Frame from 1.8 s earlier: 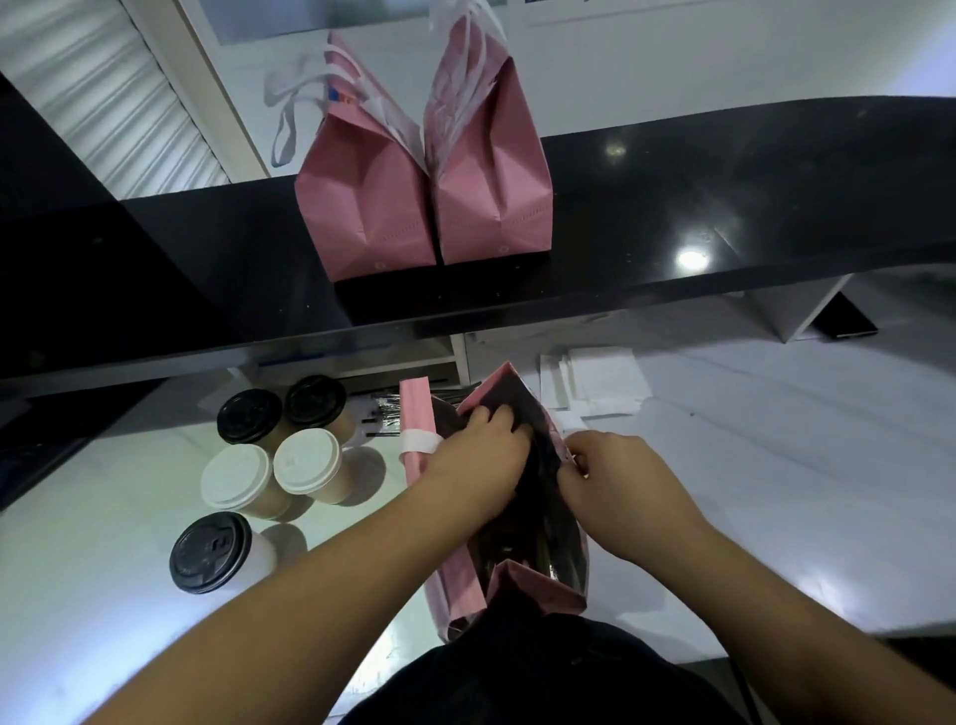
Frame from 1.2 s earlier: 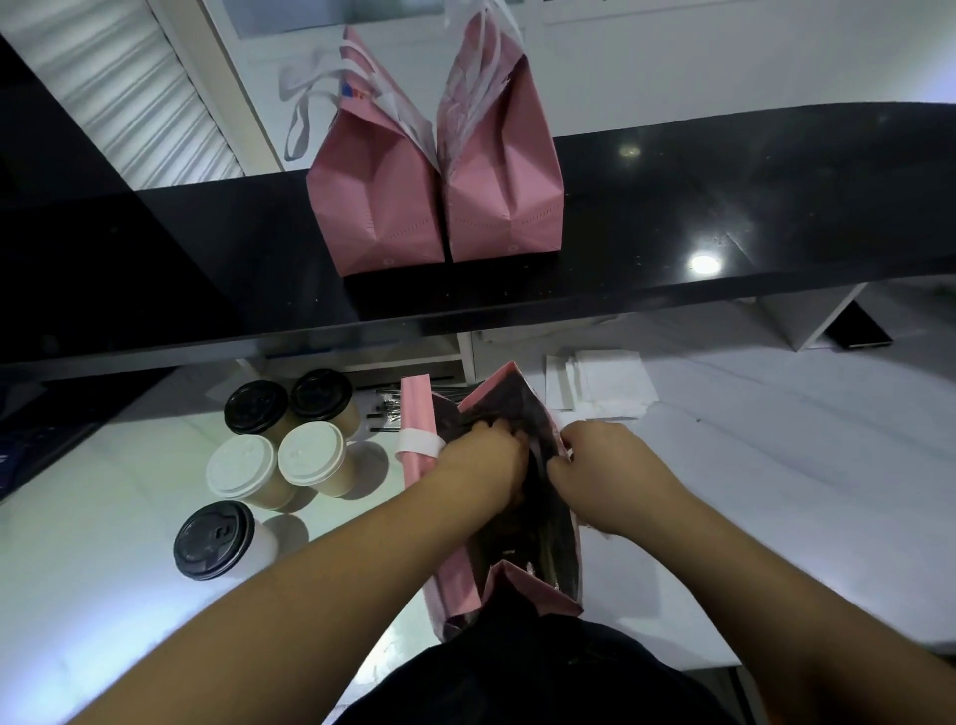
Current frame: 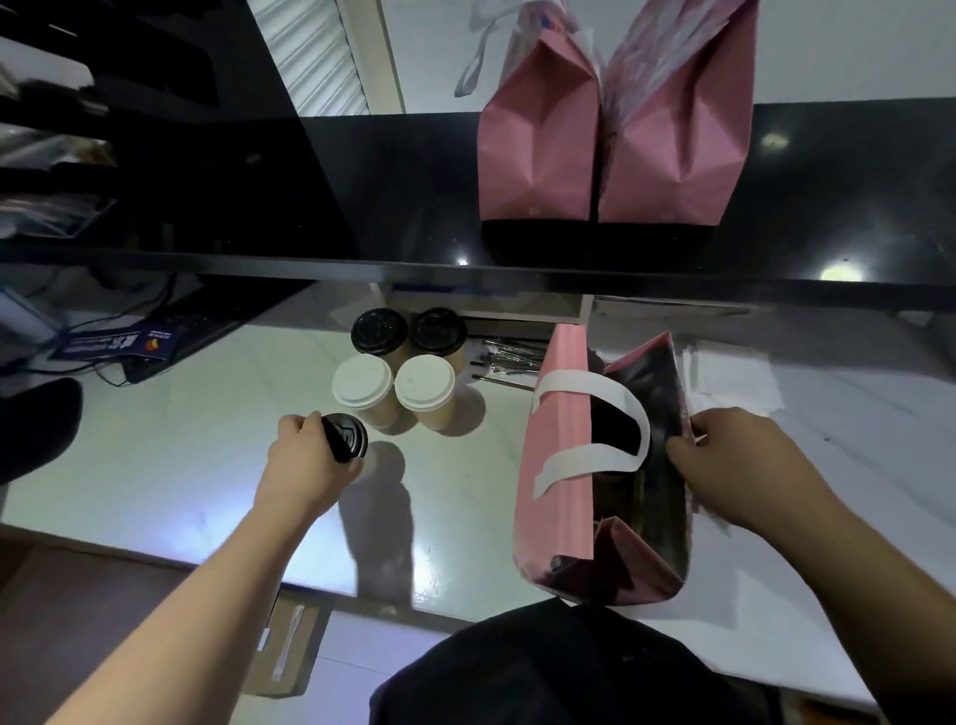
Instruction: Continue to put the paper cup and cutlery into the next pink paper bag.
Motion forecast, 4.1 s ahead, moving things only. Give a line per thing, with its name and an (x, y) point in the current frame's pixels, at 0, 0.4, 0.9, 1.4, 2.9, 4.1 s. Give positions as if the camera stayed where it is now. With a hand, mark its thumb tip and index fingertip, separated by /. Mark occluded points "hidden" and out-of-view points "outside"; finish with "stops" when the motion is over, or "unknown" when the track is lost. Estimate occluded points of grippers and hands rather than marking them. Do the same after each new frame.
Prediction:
pink bag with white handles: (605, 475) (605, 474) (615, 505) (623, 489) (657, 453) (675, 447)
white paper cup with black lid: (344, 439) (439, 363) (678, 435) (646, 512) (667, 492) (667, 492)
left hand: (357, 463)/(326, 442) (427, 422)/(395, 327) (649, 472)/(666, 369) (597, 506)/(650, 466) (509, 379)/(513, 376) (525, 370)/(535, 370)
right hand: (675, 435)/(683, 465) (674, 440)/(690, 472) (704, 446)/(716, 478) (716, 449)/(730, 475) (776, 423)/(772, 457) (778, 426)/(786, 461)

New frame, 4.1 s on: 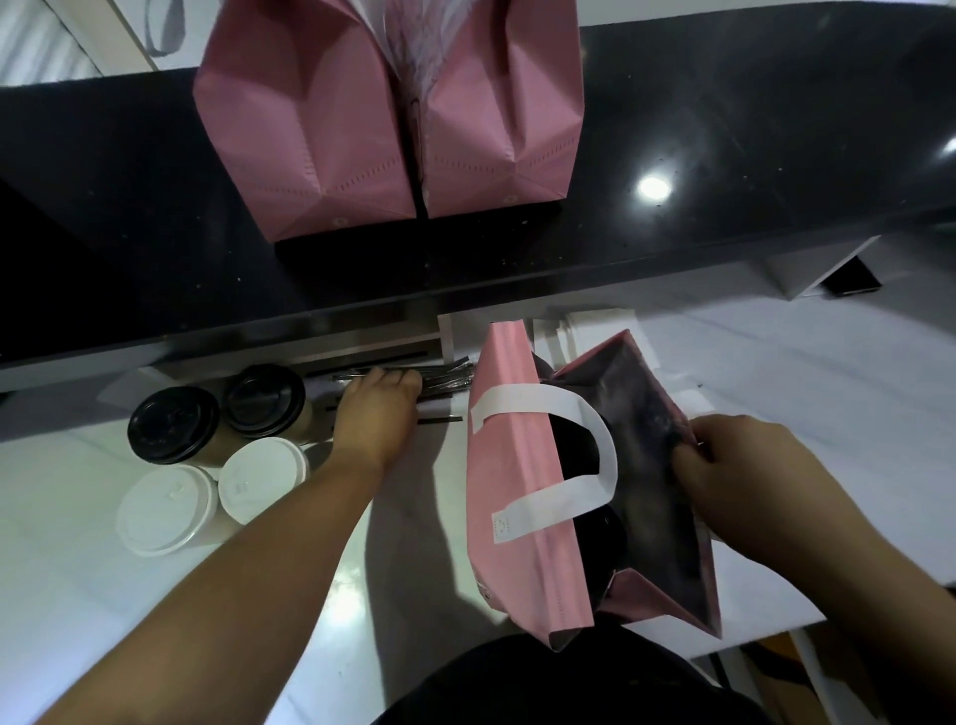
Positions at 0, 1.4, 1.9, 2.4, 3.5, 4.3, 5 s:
pink bag with white handles: (586, 490) (581, 510) (610, 543) (597, 517) (584, 523) (590, 523) (587, 494)
wrapped dark straws: hidden (515, 348) (659, 420) hidden hidden hidden hidden
left hand: (394, 406)/(406, 399) (537, 363)/(554, 344) (642, 458)/(631, 474) (549, 500)/(499, 475) (456, 436)/(464, 448) (481, 406)/(497, 411) (481, 395)/(489, 399)
right hand: (683, 442)/(701, 483) (656, 449)/(671, 482) (687, 460)/(716, 493) (663, 446)/(679, 418) (670, 419)/(663, 437) (627, 363)/(622, 362) (592, 359)/(592, 362)

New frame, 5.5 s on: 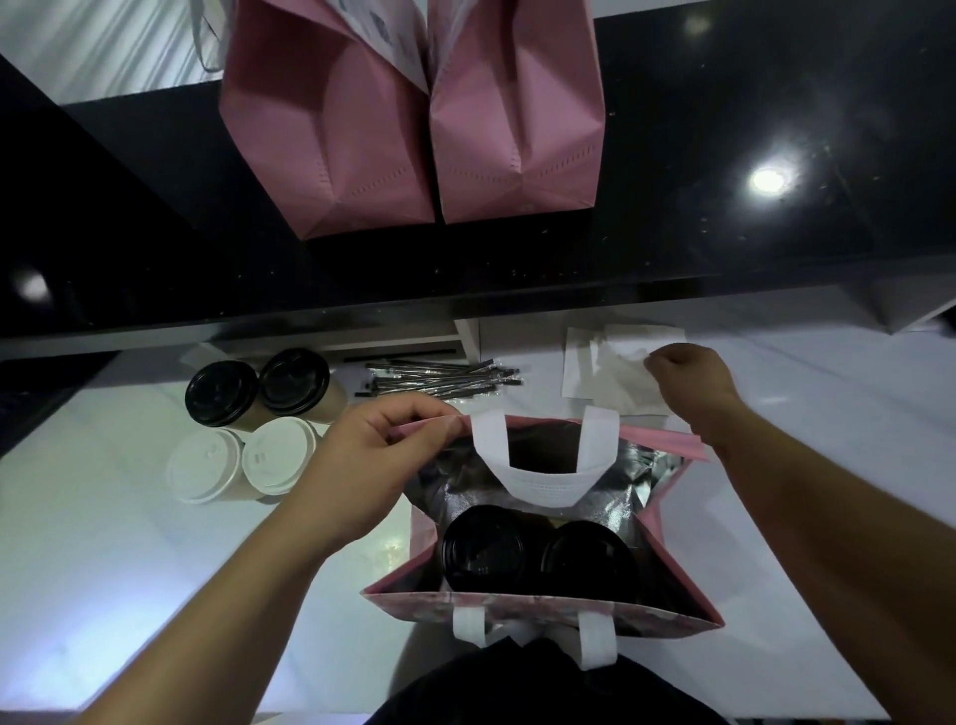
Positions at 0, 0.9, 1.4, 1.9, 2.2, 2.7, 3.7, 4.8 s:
pink bag with white handles: (542, 531) (542, 554) (521, 556) (526, 555) (541, 573) (542, 591) (541, 574) (552, 586)
white paper napkin: (639, 366) (691, 530) (504, 521) (519, 569) (544, 588) (544, 588) hidden hidden
left hand: (451, 416)/(465, 424) (457, 402)/(470, 403) (452, 392)/(464, 401) (458, 400)/(467, 404) (446, 414)/(462, 418) (419, 631)/(435, 555) (433, 535)/(442, 498) (508, 519)/(534, 469)
right hand: (655, 361)/(651, 375) (749, 417)/(724, 395) (511, 525)/(496, 504) (523, 537)/(496, 532) (685, 589)/(661, 581) (664, 624)/(642, 575) (656, 552)/(660, 513) (576, 556)/(574, 529)

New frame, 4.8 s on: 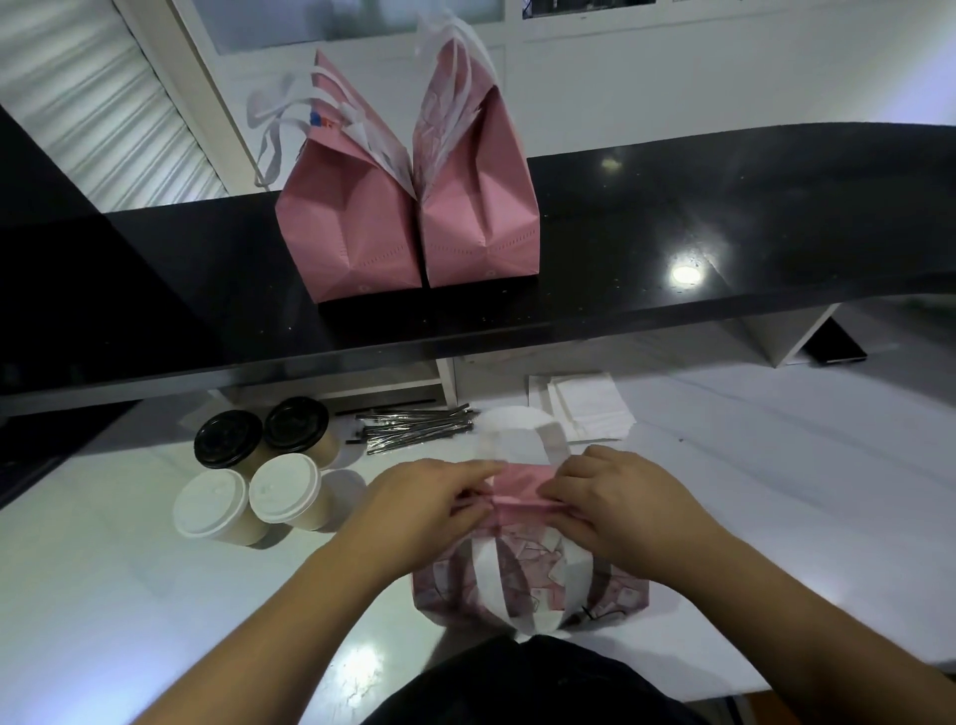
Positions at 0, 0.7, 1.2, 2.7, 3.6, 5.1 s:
pink bag with white handles: (530, 546) (538, 552) (535, 548) (818, 137) (637, 118) hidden
left hand: (491, 495)/(509, 455) (484, 522)/(480, 508) (424, 500)/(433, 489) (666, 277)/(648, 228) (600, 264)/(564, 218) outside
right hand: (546, 514)/(544, 501) (611, 518)/(606, 513) (634, 518)/(631, 509) (788, 53)/(786, 86) (624, 73)/(646, 100) unknown

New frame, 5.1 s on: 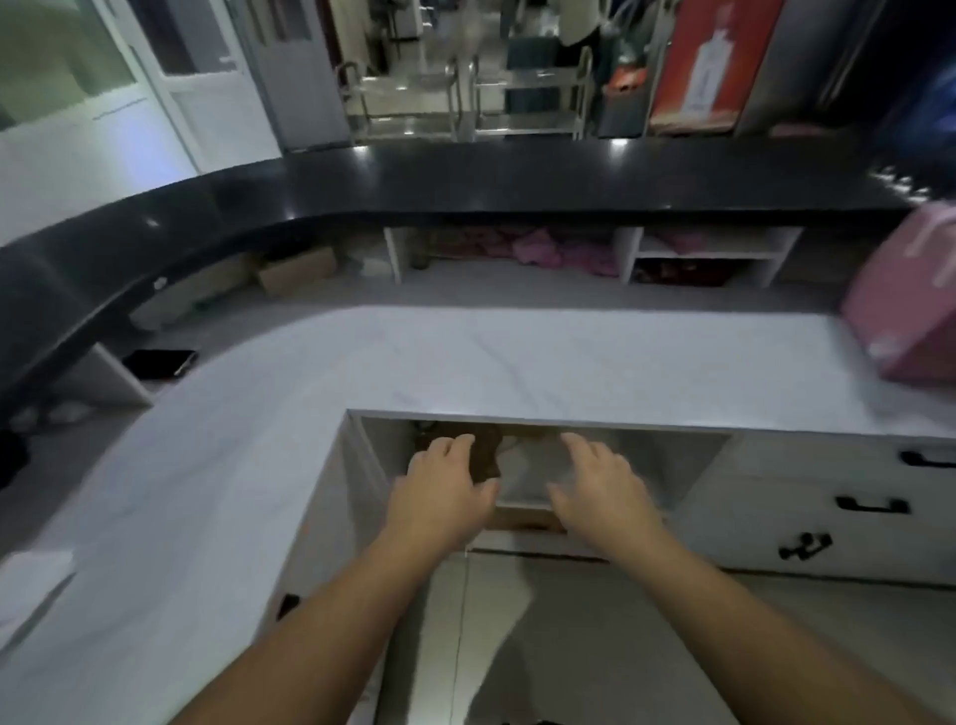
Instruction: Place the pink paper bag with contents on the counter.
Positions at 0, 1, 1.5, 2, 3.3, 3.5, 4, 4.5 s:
pink bag with white handles: (905, 296) (905, 296) (933, 318) (894, 320) (458, 535) (351, 578) outside outside
left hand: (496, 475)/(468, 431) outside/(922, 275) outside (938, 240)/(945, 249) (425, 556)/(459, 533) (251, 658)/(292, 638) outside outside
right hand: (546, 481)/(565, 430) outside outside outside (487, 436)/(490, 443) (349, 477)/(349, 481) (27, 608)/(48, 607) outside

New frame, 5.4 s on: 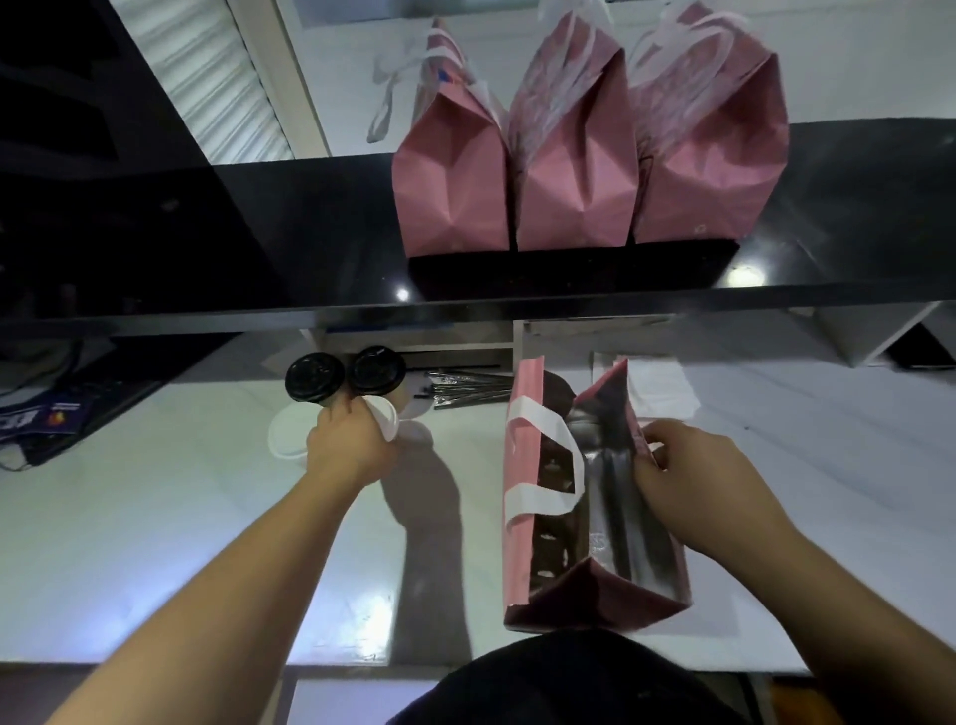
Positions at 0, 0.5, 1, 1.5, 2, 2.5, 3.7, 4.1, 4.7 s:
pink bag with white handles: (590, 501) (589, 499) (606, 517) (605, 499) stops
brown paper cup with white lid: (375, 422) (414, 366) (606, 441) (585, 456) (584, 452) (589, 455) (576, 461) stops
brown paper cup with white lid: (294, 432) (294, 432) (294, 432) (294, 432) (294, 432) (294, 432) (320, 429) (319, 429) (397, 368)
left hand: (405, 442)/(363, 408) (430, 400)/(379, 321) (613, 483)/(609, 378) (562, 462)/(581, 409) (554, 461)/(578, 409) (561, 465)/(573, 413) (338, 431)/(302, 405) (328, 444)/(296, 419) (416, 419)/(369, 317)
right hand: (638, 444)/(632, 442) (638, 446)/(630, 455) (663, 437)/(655, 464) (672, 435)/(672, 468) (671, 435)/(663, 459) (668, 438)/(661, 455) (651, 442)/(667, 473) (644, 446)/(663, 473) (644, 446)/(659, 473)

